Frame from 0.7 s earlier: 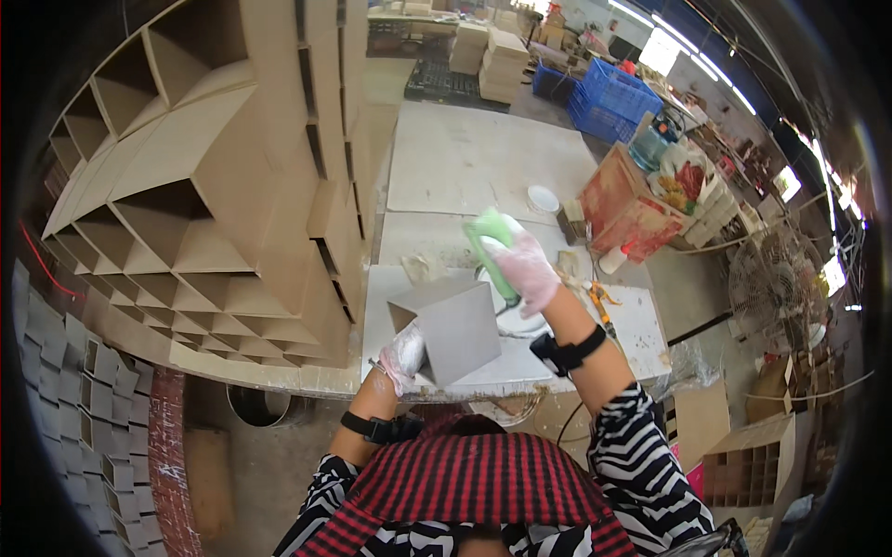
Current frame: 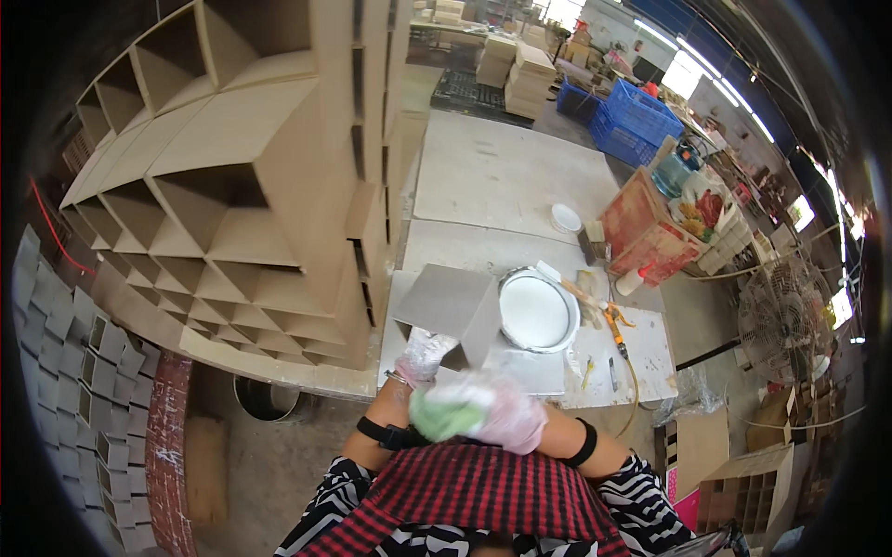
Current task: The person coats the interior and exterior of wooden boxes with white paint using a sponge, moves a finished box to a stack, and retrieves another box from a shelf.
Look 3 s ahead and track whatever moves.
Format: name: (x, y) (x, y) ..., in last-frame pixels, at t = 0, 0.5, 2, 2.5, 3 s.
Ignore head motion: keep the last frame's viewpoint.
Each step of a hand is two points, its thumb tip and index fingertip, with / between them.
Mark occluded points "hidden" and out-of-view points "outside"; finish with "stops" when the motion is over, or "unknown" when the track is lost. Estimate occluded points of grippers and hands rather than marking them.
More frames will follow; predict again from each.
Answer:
white painted wooden box: (449, 313) (452, 338) (129, 449) (132, 425) (153, 426)
green sponge: (446, 412) (530, 377) (221, 428) (129, 391) (124, 396)
left hand: (451, 322)/(453, 295) (435, 328)/(459, 312) (146, 456)/(132, 436) (131, 431)/(129, 413) (134, 420)/(141, 407)
right hand: (462, 404)/(445, 375) (523, 374)/(529, 345) (217, 428)/(214, 408) (120, 378)/(118, 373) (128, 411)/(120, 406)

